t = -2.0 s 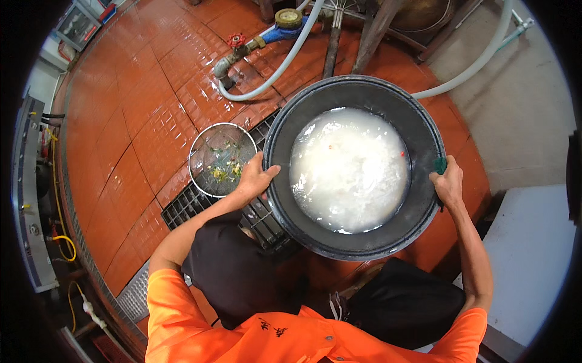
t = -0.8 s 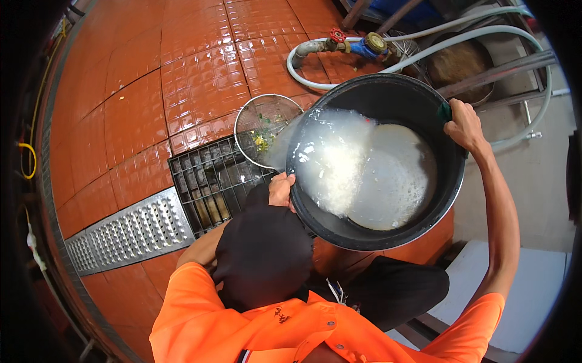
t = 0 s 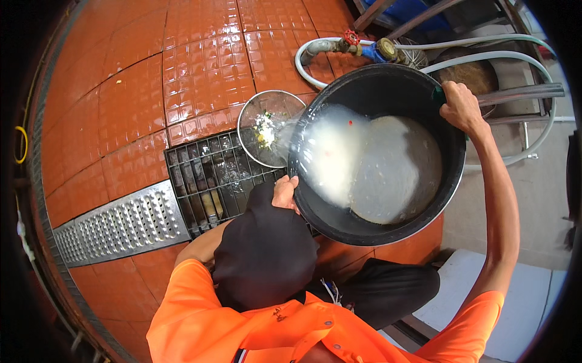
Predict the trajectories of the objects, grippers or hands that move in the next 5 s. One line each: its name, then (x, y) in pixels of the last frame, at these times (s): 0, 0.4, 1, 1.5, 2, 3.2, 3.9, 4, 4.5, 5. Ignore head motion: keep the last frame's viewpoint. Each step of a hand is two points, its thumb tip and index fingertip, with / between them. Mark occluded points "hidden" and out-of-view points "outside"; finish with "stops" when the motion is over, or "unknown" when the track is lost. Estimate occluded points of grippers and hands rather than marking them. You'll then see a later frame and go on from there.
large black rice cooker pot: (377, 155) (375, 144) (371, 119) (368, 135) (375, 123) (402, 148) (411, 166) (409, 167) (419, 173) (412, 193)
green scouring pad: (438, 94) (422, 66) hidden hidden hidden (476, 121) (473, 140) (471, 146) (478, 154) (467, 202)
left hand: (296, 176)/(302, 180) (298, 174)/(307, 177) (302, 174)/(316, 173) (321, 168)/(335, 165) (310, 170)/(322, 169) (325, 129)/(325, 121) (349, 151)/(351, 145) (348, 145)/(349, 140) (279, 110)/(284, 107) (351, 139)/(350, 133)
right hand: (448, 100)/(450, 95) (432, 74)/(431, 67) (362, 16)/(361, 12) (264, 4)/(276, 1) (378, 17)/(367, 8) (482, 133)/(491, 125) (479, 151)/(486, 143) (478, 157)/(485, 148) (481, 165)/(488, 158) (463, 208)/(466, 203)

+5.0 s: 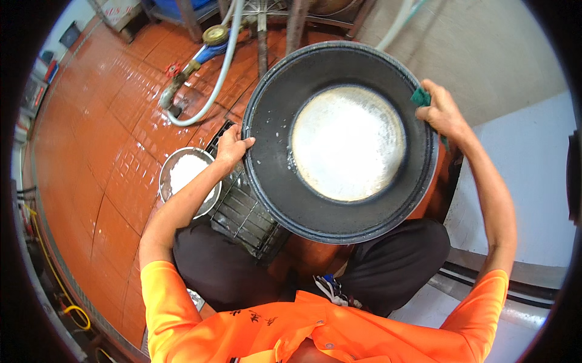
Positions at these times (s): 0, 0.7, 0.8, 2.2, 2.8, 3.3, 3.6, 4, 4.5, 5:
green scouring pad: (421, 97) (417, 118) (417, 109) (291, 153) (307, 123) (291, 137) (289, 161) (299, 158) (358, 125) (318, 120)
left hand: (251, 139)/(246, 135) (274, 137)/(266, 131) (273, 136)/(265, 127) (281, 136)/(274, 117) (279, 135)/(274, 118) (280, 137)/(274, 120) (281, 133)/(276, 118) stops
right hand: (420, 110)/(421, 98) (411, 119)/(418, 114) (407, 112)/(415, 106) (313, 146)/(313, 142) (308, 142)/(307, 140) (308, 139)/(307, 135) (303, 160)/(302, 154) (318, 160)/(316, 157) (348, 139)/(349, 135) (317, 136)/(318, 136)

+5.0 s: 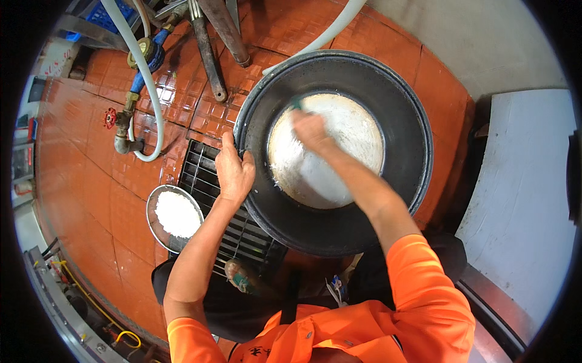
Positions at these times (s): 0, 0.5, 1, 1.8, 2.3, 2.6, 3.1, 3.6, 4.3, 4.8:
large black rice cooker pot: (333, 152) (330, 154) (329, 156) (327, 156) (325, 156) (322, 161) stops
green scouring pad: (296, 105) (282, 104) (245, 157) (301, 119) (285, 182) (291, 193) (278, 139) (293, 191) (316, 174) (327, 120)
left hand: (247, 152)/(235, 133) (241, 152)/(231, 137) (227, 138)/(229, 140) (240, 151)/(228, 138) stops
right hand: (299, 126)/(300, 125) (283, 119)/(285, 111) (249, 161)/(251, 160) (302, 155)/(303, 151) (304, 179)/(301, 177) (304, 186)/(304, 185) (290, 162)/(289, 159) (306, 190)/(305, 187) (331, 174)/(329, 171) (336, 138)/(337, 136)

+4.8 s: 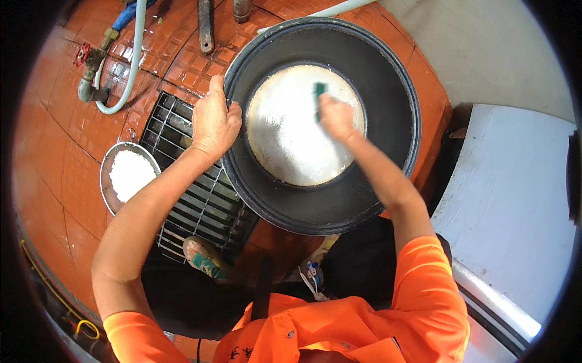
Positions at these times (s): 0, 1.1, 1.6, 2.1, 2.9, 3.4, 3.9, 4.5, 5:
green scouring pad: (319, 93) (360, 99) (335, 96) (363, 103) (346, 105) (355, 102) (346, 88) (331, 136) (321, 132)
right hand: (324, 113)/(325, 111) (357, 103)/(359, 100) (333, 112)/(334, 108) (357, 112)/(359, 110) (348, 114)/(351, 112) (356, 106)/(358, 103) (348, 101)/(348, 96) (334, 150)/(335, 141) (325, 146)/(329, 137)

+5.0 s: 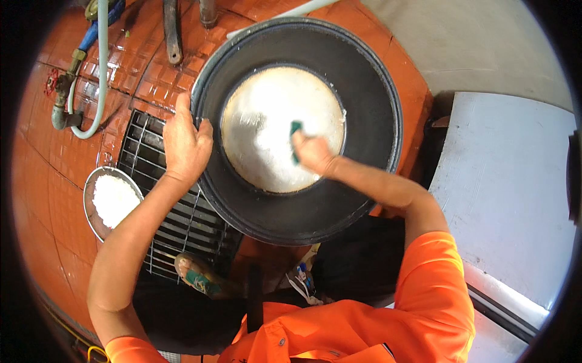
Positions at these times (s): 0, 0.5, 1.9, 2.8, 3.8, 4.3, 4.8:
green scouring pad: (296, 133) (313, 103) (255, 183) (278, 107) (244, 155) (261, 152) (280, 122)
right hand: (302, 147)/(305, 138) (309, 122)/(309, 113) (271, 180)/(268, 177) (272, 132)/(274, 136) (258, 165)/(251, 159) (268, 148)/(262, 145) (292, 123)/(286, 114)

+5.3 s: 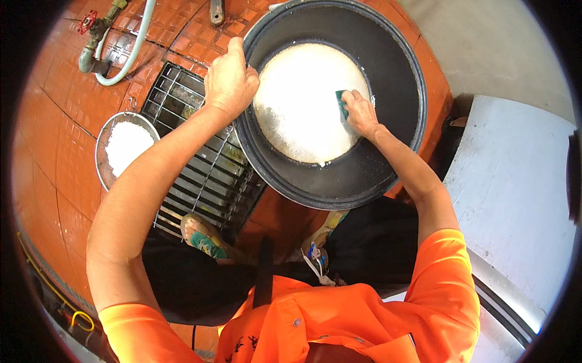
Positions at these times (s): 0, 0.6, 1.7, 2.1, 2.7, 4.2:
green scouring pad: (342, 102) (321, 139) (280, 150) (280, 147) (310, 126) (271, 138)
right hand: (344, 110)/(338, 101) (328, 141)/(323, 138) (294, 142)/(288, 137) (294, 147)/(288, 143) (317, 129)/(312, 124) (285, 148)/(291, 152)

